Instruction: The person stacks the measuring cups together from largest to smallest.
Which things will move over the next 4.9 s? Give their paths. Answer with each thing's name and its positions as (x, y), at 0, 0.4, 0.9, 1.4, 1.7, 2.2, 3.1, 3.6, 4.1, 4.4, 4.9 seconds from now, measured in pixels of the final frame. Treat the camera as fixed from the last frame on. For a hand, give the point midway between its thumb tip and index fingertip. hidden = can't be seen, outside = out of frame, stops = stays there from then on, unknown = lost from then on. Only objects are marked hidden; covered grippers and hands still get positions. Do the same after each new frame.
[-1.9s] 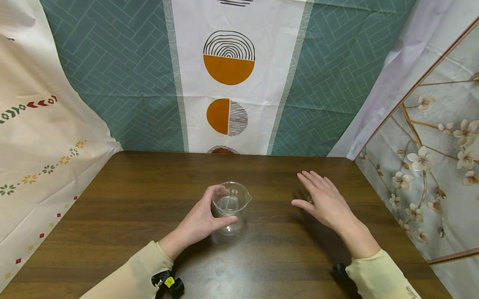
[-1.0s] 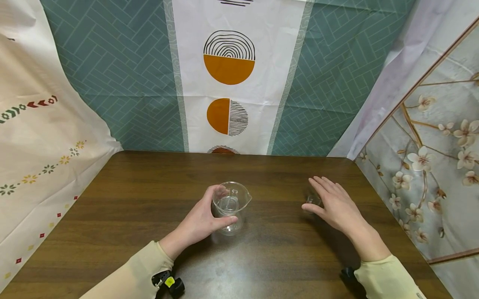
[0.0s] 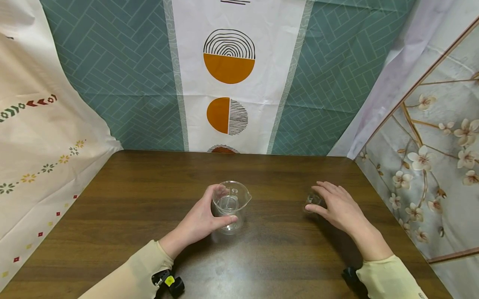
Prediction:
small clear glass beaker: (313, 201) (313, 201) (313, 202) (313, 202) (313, 202) (313, 202) (310, 201) (304, 199) (299, 197) (294, 195) (286, 193)
right hand: (308, 199) (308, 200) (309, 204) (309, 204) (309, 204) (309, 205) (307, 201) (301, 199) (295, 198) (292, 198) (283, 195)

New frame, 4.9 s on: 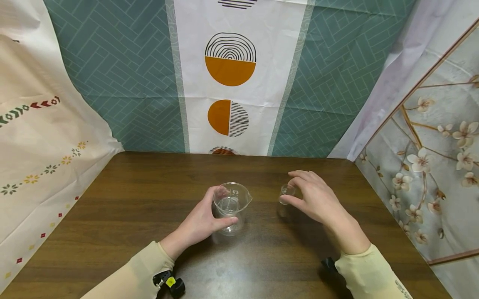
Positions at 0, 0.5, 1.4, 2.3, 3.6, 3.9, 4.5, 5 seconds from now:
small clear glass beaker: (287, 194) (278, 192) (268, 187) (259, 181) (241, 183) (239, 184) (234, 189) (232, 194)
right hand: (284, 196) (276, 194) (266, 189) (258, 182) (239, 184) (236, 187) (232, 190) (229, 196)

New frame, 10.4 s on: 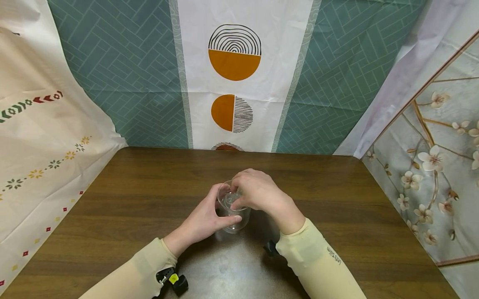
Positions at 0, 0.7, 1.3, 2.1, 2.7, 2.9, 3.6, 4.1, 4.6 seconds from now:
right hand: (231, 203) (232, 203) (233, 204) (232, 204) (233, 204) (233, 204) (231, 204) (234, 196) (239, 194)

